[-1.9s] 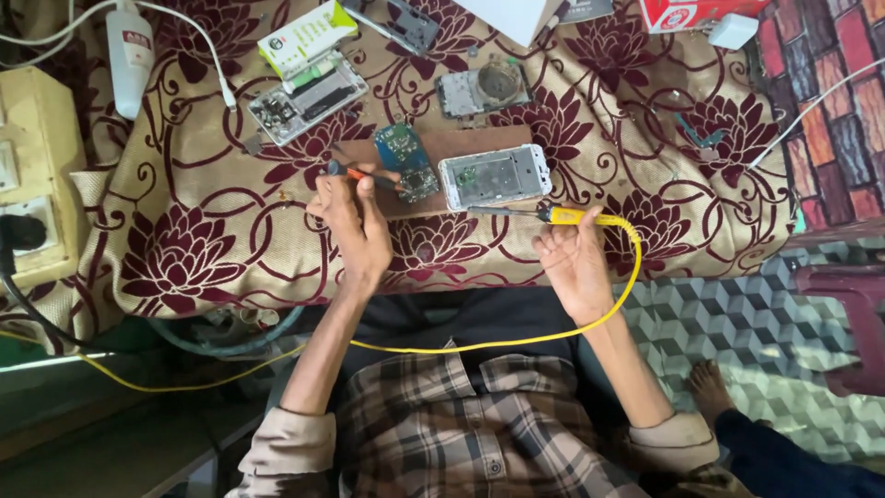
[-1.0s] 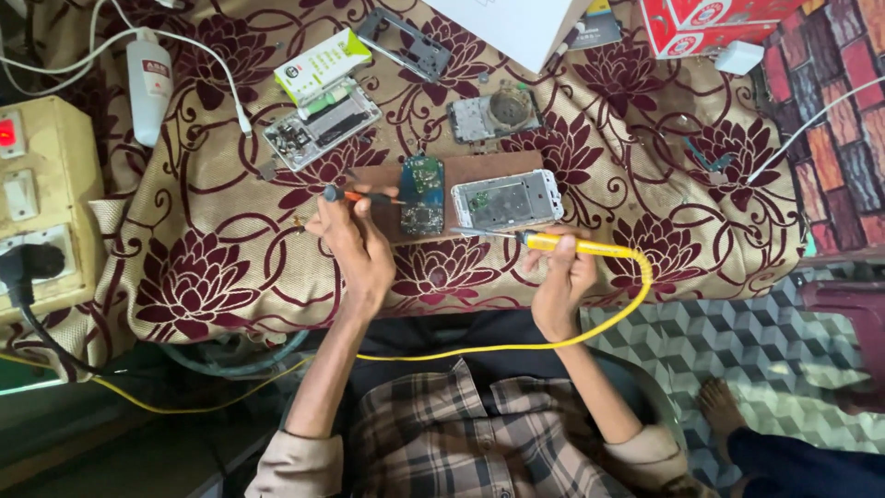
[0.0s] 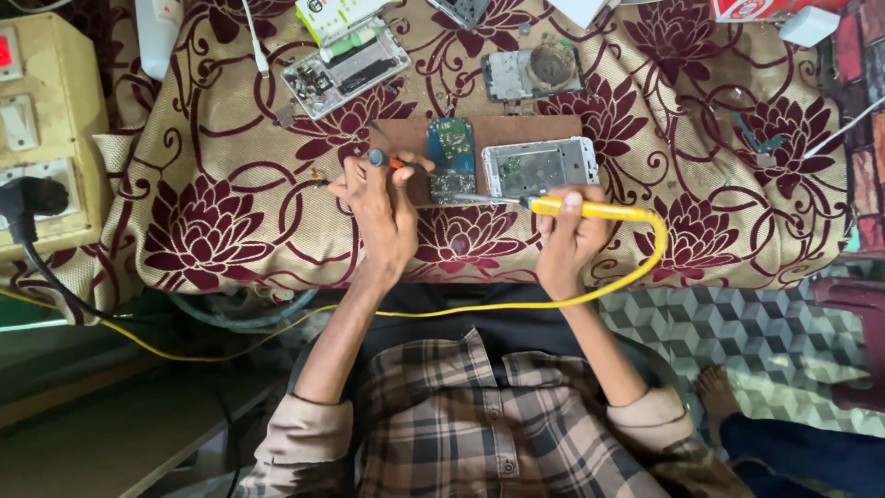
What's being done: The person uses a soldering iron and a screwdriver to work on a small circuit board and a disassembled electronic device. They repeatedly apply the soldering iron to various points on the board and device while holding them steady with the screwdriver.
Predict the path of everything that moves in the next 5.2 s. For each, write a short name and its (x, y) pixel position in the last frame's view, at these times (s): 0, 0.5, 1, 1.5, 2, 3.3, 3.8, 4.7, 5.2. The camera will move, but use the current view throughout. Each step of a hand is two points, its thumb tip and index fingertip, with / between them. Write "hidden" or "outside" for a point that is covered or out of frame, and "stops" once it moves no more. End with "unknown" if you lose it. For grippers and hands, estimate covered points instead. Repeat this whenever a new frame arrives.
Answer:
yellow soldering iron: (543, 205) (531, 232) (514, 189) (525, 181) (509, 212) (522, 257) (496, 219) (484, 214) (486, 203)
orange and gray screwdriver: (397, 163) (395, 213) (395, 193) (399, 188) (403, 215) (395, 233) (385, 232) (380, 222) (383, 217)
left hand: (400, 168)/(404, 166) (400, 224)/(403, 220) (398, 209)/(400, 194) (403, 194)/(399, 174) (407, 223)/(411, 219) (399, 242)/(401, 235) (389, 244)/(389, 236) (385, 232)/(388, 223) (389, 225)/(392, 216)
right hand: (571, 194)/(554, 202) (556, 213)/(542, 228) (524, 170)/(523, 183) (537, 162)/(533, 174) (521, 197)/(516, 201) (541, 244)/(531, 257) (505, 200)/(504, 212) (495, 187)/(512, 223) (493, 175)/(510, 206)

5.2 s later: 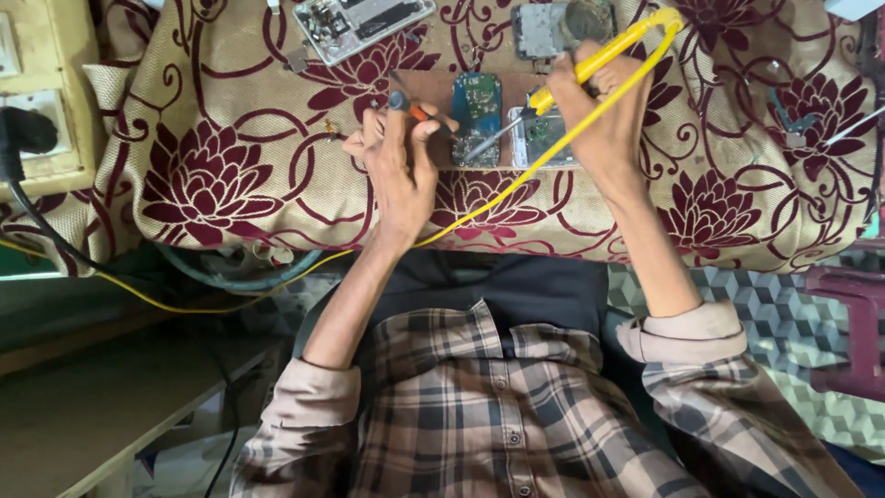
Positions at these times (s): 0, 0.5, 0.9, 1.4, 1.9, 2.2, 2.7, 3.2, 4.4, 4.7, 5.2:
yellow soldering iron: (543, 100) (539, 120) (562, 153) (600, 210) (671, 244) (737, 250) (788, 267) (798, 279) (838, 243) (804, 242) outside
orange and gray screwdriver: (418, 112) (419, 120) (399, 124) (426, 132) (468, 164) (509, 168) (520, 200) hidden (468, 153) (509, 131) (455, 161)
blue circuit board: (476, 119) (476, 119) (476, 119) (476, 119) (476, 119) (476, 119) (476, 119) (504, 148) (495, 152) (499, 152) (497, 168)
left hand: (425, 123)/(429, 112) (424, 131)/(434, 128) (405, 134)/(411, 127) (437, 137)/(443, 131) (475, 172)/(481, 167) (515, 179)/(509, 171) (519, 211)/(528, 205) (555, 142)/(564, 135) (474, 155)/(482, 147) (502, 136)/(522, 134) (469, 165)/(482, 159)
right hand: (556, 61)/(575, 101) (551, 85)/(553, 115) (580, 125)/(588, 134) (624, 199)/(596, 214) (705, 242)/(669, 245) (769, 255)/(734, 263) (791, 287)/(781, 263) (790, 279)/(792, 288) outside/(844, 261) (851, 262)/(798, 264) outside

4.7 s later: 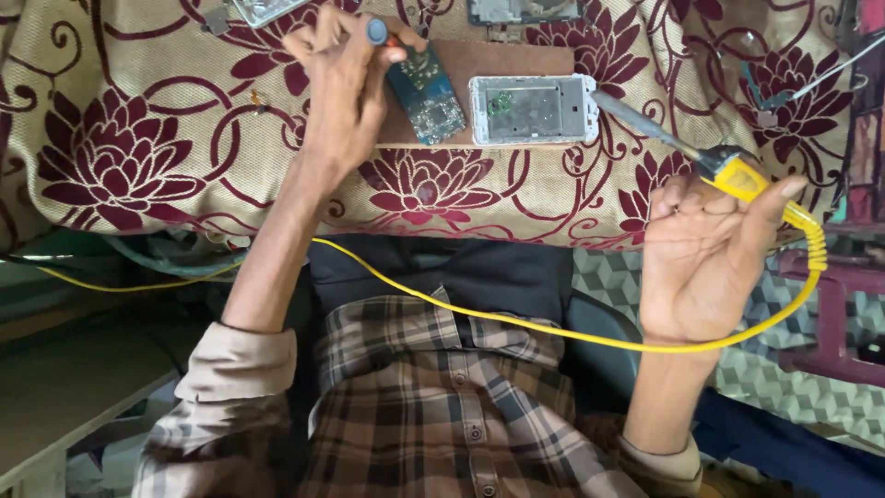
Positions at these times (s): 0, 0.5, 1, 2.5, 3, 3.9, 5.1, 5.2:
yellow soldering iron: (741, 178) (865, 270) hidden hidden (874, 201) (732, 207) (641, 198) (620, 192)
orange and gray screwdriver: (391, 40) (318, 76) (364, 102) hidden hidden (333, 212) (395, 110) (391, 114)
blue circuit board: (423, 91) (409, 104) (430, 114) (430, 114) (430, 114) (430, 114) (433, 117) (433, 121)
left hand: (383, 48)/(408, 44) (338, 83)/(356, 76) (378, 105)/(374, 101) (526, 405)/(525, 384) (528, 400)/(514, 377) (347, 180)/(373, 158) (418, 97)/(404, 102) (411, 101)/(402, 99)
right hand: (793, 201)/(732, 205) outside/(844, 284) outside/(884, 422) outside/(840, 279) outside/(831, 249) (802, 229)/(744, 211) (689, 209)/(655, 189) (665, 204)/(632, 184)

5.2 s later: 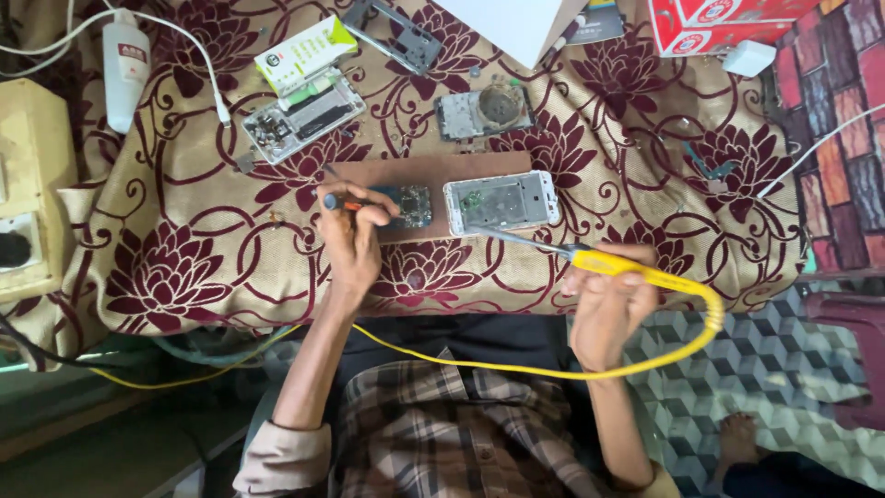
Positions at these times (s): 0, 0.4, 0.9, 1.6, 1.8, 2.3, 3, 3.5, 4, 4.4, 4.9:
yellow soldering iron: (592, 260) (547, 256) (546, 287) (549, 318) (547, 313) (551, 303) (551, 292) (552, 294) (555, 289) (560, 285) (566, 280)
orange and gray screwdriver: (351, 206) (368, 240) (377, 273) (396, 297) (390, 286) (386, 271) (384, 263) (389, 264) (391, 259) (393, 256) (394, 251)
blue circuit board: (396, 208) (406, 237) (416, 274) (432, 298) (428, 288) (425, 277) (423, 270) (427, 272) (429, 267) (431, 264) (433, 260)
left hand: (369, 193)/(363, 191) (367, 236)/(371, 226) (377, 271)/(383, 262) (398, 297)/(399, 290) (390, 286)/(394, 279) (387, 269)/(392, 264) (386, 263)/(389, 259) (390, 262)/(394, 260) (391, 257)/(395, 255) (393, 253)/(399, 249) (398, 248)/(402, 244)
right hand: (639, 270)/(605, 250) (587, 251)/(557, 244) (580, 279)/(553, 270) (578, 313)/(564, 307) (576, 312)/(563, 305) (583, 300)/(570, 293) (584, 287)/(570, 285) (585, 288)/(570, 284) (589, 283)/(574, 280) (596, 276)/(579, 274) (605, 271)/(587, 270)

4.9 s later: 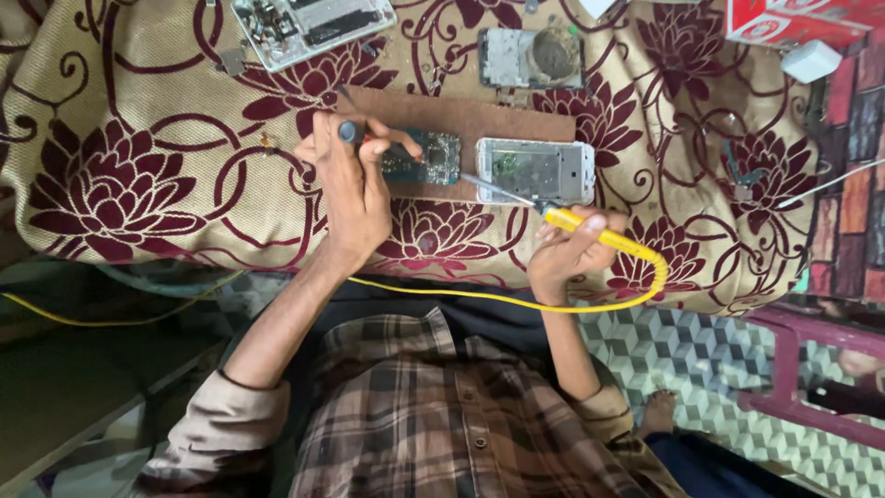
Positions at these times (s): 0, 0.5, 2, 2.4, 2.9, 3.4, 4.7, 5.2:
yellow soldering iron: (559, 217) (547, 219) (536, 219) (526, 209) (521, 189) (522, 195) (555, 195) (546, 203)
orange and gray screwdriver: (369, 138) (362, 143) (357, 142) (356, 141) (355, 142) (356, 141) (355, 132) (342, 136)
blue circuit board: (418, 156) (412, 160) (403, 160) stops
left hand: (375, 134)/(380, 132) (368, 142)/(374, 138) (361, 141)/(367, 140) (357, 141)/(367, 139) (354, 143)/(367, 139) (355, 132)/(368, 132) (358, 123)/(367, 132) (322, 124)/(348, 120)
right hand: (606, 212)/(583, 209) (593, 215)/(572, 213) (573, 212)/(562, 215) (561, 202)/(553, 214) (550, 158)/(551, 202) (546, 182)/(544, 210) (586, 179)/(565, 188) (581, 191)/(548, 198)

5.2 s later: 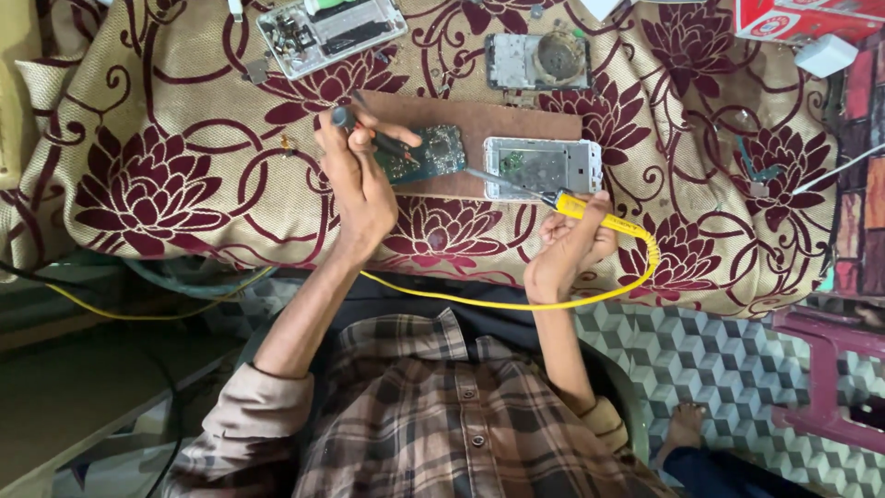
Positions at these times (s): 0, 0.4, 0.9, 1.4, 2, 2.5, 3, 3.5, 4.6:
yellow soldering iron: (571, 205) (556, 202) (557, 194) (536, 164) (563, 188) (550, 168) (545, 144) (552, 160) (537, 150)
blue circuit board: (420, 154) (414, 148) (409, 149) (403, 147) (405, 145) (402, 150) (401, 159) (408, 167) (396, 181)
left hand: (345, 118)/(371, 115) (354, 117)/(367, 113) (358, 120)/(368, 114) (356, 134)/(365, 121) (355, 120)/(364, 115) (355, 136)/(362, 116) (354, 124)/(359, 118) (360, 92)/(364, 78) (360, 97)/(365, 77)
right hand: (608, 191)/(573, 200) (595, 188)/(566, 195) (587, 178)/(560, 207) (576, 141)/(571, 183) (599, 178)/(569, 191) (582, 150)/(577, 198) (575, 120)/(583, 164) (581, 135)/(575, 167) (565, 117)/(569, 167)

